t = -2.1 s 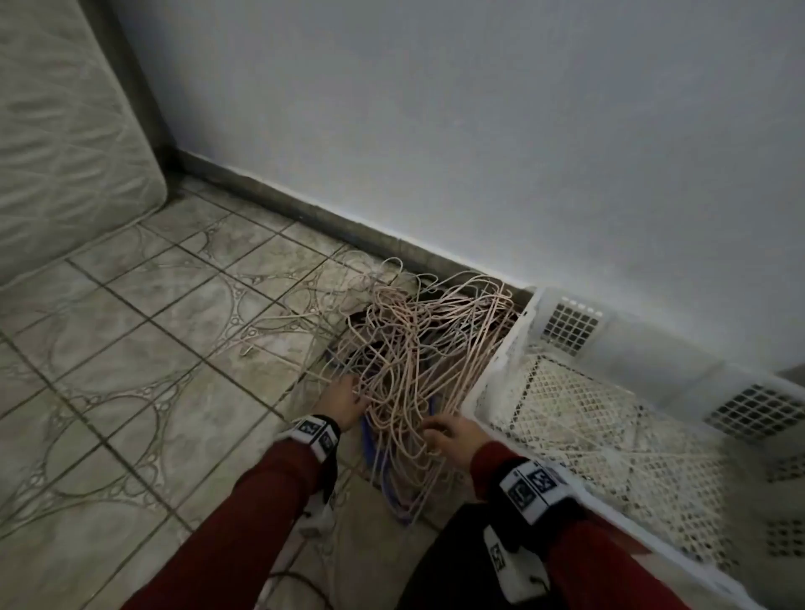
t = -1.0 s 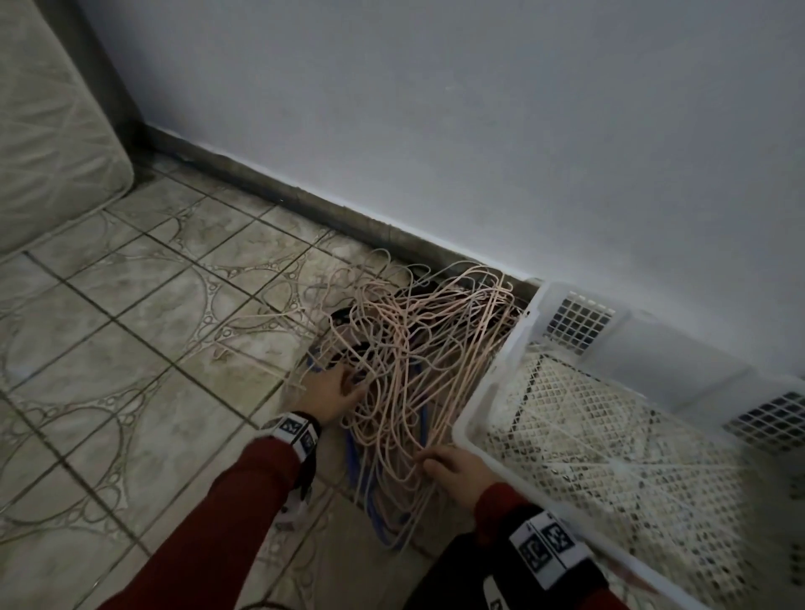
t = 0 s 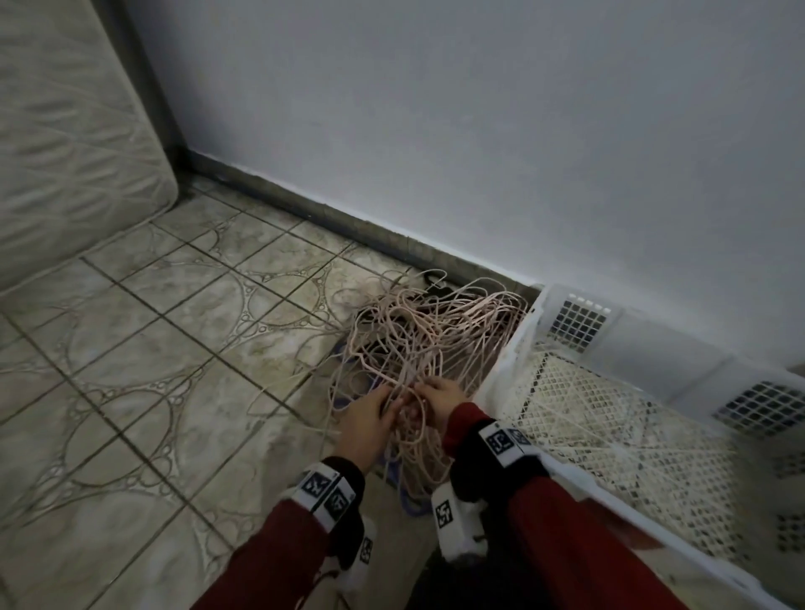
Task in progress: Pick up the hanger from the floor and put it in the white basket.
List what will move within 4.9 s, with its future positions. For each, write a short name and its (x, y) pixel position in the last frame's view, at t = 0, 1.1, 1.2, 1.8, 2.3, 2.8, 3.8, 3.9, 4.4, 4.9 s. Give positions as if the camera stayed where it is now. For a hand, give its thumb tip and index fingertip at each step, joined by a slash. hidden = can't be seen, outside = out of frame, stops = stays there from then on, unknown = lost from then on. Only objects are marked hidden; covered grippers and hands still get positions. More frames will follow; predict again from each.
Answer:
bunch of gray and pink wire hangers: (377, 384) (406, 357) (410, 364) (402, 419) (410, 439) (410, 437) (473, 404) (494, 401) (508, 394) (538, 394)
left hand: (405, 392)/(405, 395) (390, 331)/(388, 353) (396, 352)/(390, 374) (384, 360)/(407, 369) (446, 394)/(460, 399) (378, 455)/(381, 472) (379, 421)/(376, 405) (379, 393)/(372, 364) (399, 376)/(396, 374) (428, 361)/(435, 370)
right hand: (416, 383)/(408, 390) (481, 367)/(473, 386) (479, 379)/(471, 399) (472, 436)/(474, 422) (421, 457)/(413, 471) (443, 468)/(438, 472) (538, 415)/(525, 437) (565, 414)/(550, 434) (632, 407)/(627, 414) (803, 431)/(728, 405)

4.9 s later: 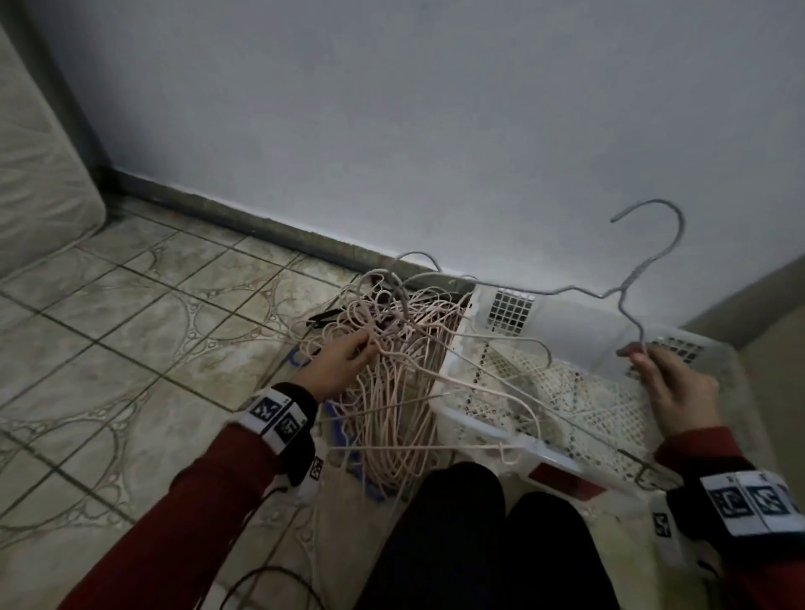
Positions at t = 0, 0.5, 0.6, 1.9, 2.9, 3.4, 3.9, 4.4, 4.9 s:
bunch of gray and pink wire hangers: (472, 358) (533, 343) (543, 342) (514, 331) (556, 298) (574, 296) (568, 305) (540, 306) (517, 294)
left hand: (376, 345)/(384, 353) (432, 318)/(432, 324) (440, 312)/(442, 317) (426, 306)/(425, 289) (440, 262)/(448, 261) (473, 287)/(468, 285) (470, 260)/(466, 258) (440, 276)/(438, 272) (407, 224)/(400, 244)
right hand: (654, 350)/(612, 344) (761, 365)/(700, 350) (760, 369)/(703, 361) (699, 342)/(672, 368) outside/(783, 331) outside outside/(764, 328) outside outside

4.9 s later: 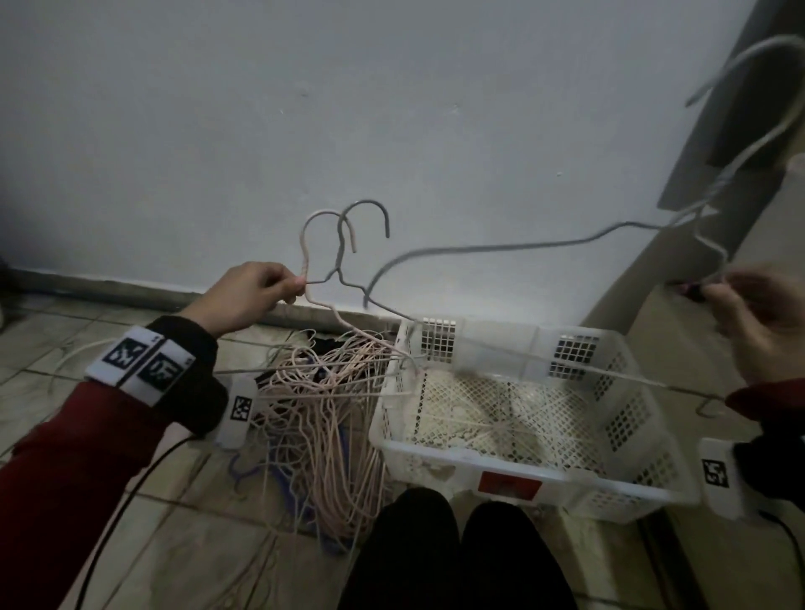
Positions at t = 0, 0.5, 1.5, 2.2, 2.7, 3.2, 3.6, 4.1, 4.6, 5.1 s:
bunch of gray and pink wire hangers: (402, 321) (403, 382) (365, 380) (293, 381) (269, 344) (235, 339) (229, 342) (203, 344) (184, 311) (422, 318)
left hand: (306, 278)/(303, 296) (356, 300)/(363, 347) (350, 373)/(348, 355) (266, 360)/(259, 368) (237, 333)/(248, 342) (185, 314)/(188, 337) (172, 311)/(170, 334) (133, 316)/(129, 343) (100, 277)/(105, 323) (405, 299)/(399, 303)
right hand: (722, 274)/(698, 279) (490, 348)/(496, 351) (423, 362)/(428, 365) (422, 327)/(413, 316) (395, 383)/(390, 370) (375, 352)/(370, 351) (370, 352)/(361, 343) (370, 351)/(367, 330) (402, 379)/(377, 358) (513, 316)/(519, 277)

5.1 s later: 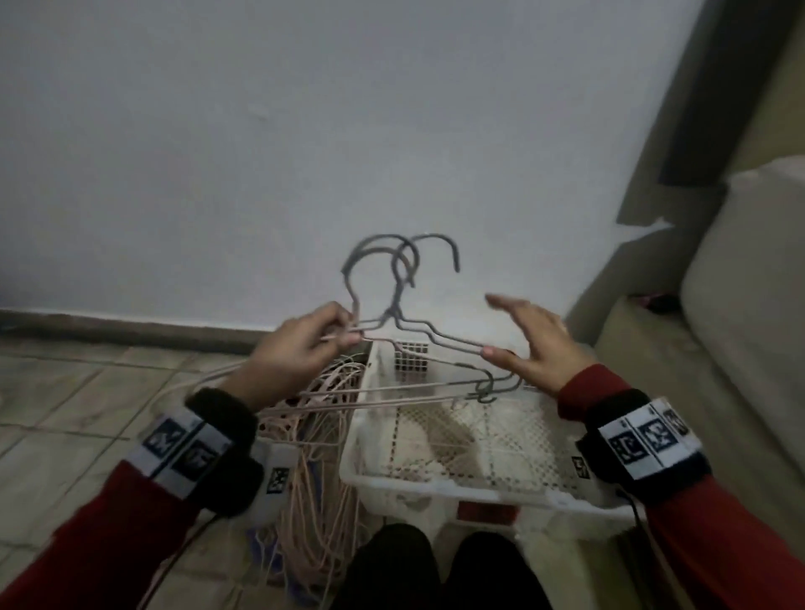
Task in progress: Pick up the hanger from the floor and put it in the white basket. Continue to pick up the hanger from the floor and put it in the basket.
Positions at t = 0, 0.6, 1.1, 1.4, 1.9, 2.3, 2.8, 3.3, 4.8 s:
bunch of gray and pink wire hangers: (377, 358) (507, 358) (497, 356) (498, 355) (489, 384) (482, 417) (473, 436) (447, 431) (447, 431)
left hand: (362, 336)/(357, 340) (441, 372)/(437, 377) (466, 362)/(469, 355) (486, 348)/(488, 348) (465, 387)/(469, 389) (458, 420)/(460, 422) (455, 435)/(449, 430) (307, 412)/(313, 402) (308, 493)/(311, 484)
right hand: (475, 346)/(481, 303) (581, 372)/(593, 388) (526, 369)/(533, 368) (512, 366)/(516, 367) (537, 396)/(547, 400) (533, 451)/(537, 450) (524, 451)/(524, 440) (382, 393)/(373, 385) (327, 405)/(321, 417)

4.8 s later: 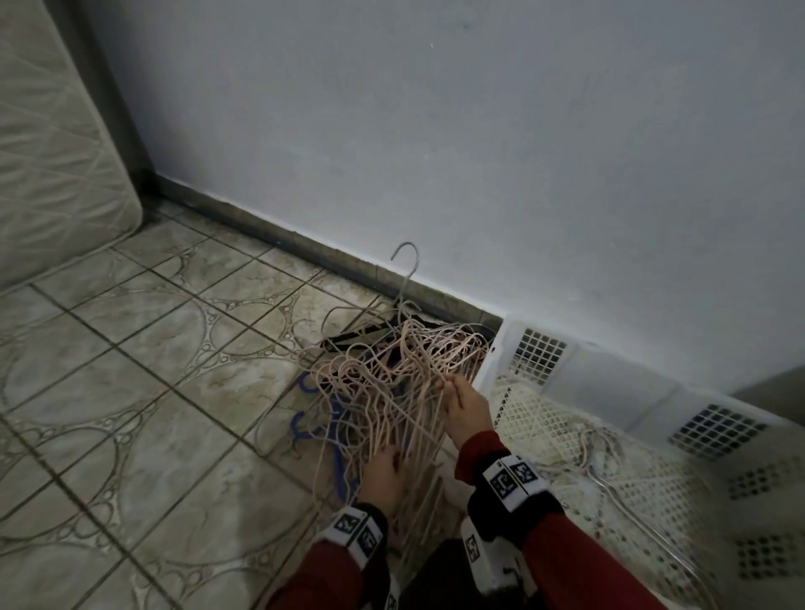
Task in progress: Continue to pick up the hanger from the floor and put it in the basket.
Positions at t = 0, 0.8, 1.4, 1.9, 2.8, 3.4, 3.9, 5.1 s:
bunch of mostly pink wire hangers: (402, 358) (419, 363) (431, 362) (440, 356) (396, 358) (403, 373) (430, 377) (397, 451)
left hand: (403, 458)/(405, 448) (404, 475)/(403, 462) (403, 481)/(403, 468) (449, 352)/(442, 333) (355, 338)/(361, 334) (321, 394)/(314, 384) (366, 398)/(368, 390) (315, 424)/(326, 404)
right hand: (448, 381)/(437, 390) (477, 359)/(461, 370) (501, 358)/(484, 371) (502, 359)/(487, 372) (480, 375)/(470, 383) (508, 404)/(494, 415) (536, 403)/(524, 416) (516, 428)/(505, 445)

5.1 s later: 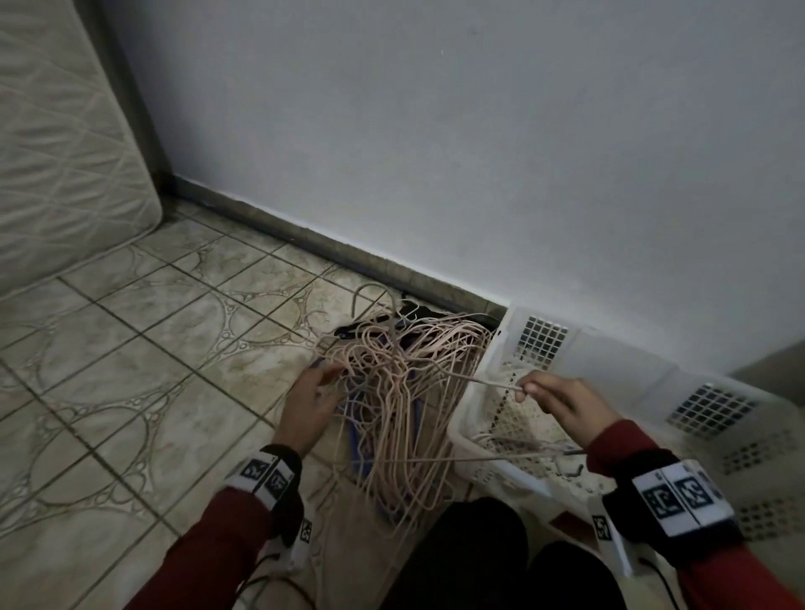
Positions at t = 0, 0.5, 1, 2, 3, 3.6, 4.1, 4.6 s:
bunch of mostly pink wire hangers: (415, 409) (428, 444) (469, 443) (367, 417) (376, 383) (400, 412) (445, 400) (460, 410)
left hand: (337, 393)/(347, 377) (382, 447)/(375, 449) (406, 443)/(385, 440) (303, 405)/(290, 427) (308, 386)/(299, 398) (327, 426)/(329, 416) (314, 454)/(315, 458) (320, 464)/(320, 469)
right hand: (523, 385)/(512, 403) (510, 378)/(515, 392) (550, 401)/(552, 418) (480, 401)/(481, 402) (458, 372)/(446, 314) (468, 393)/(472, 389) (519, 373)/(526, 366) (536, 398)/(552, 398)

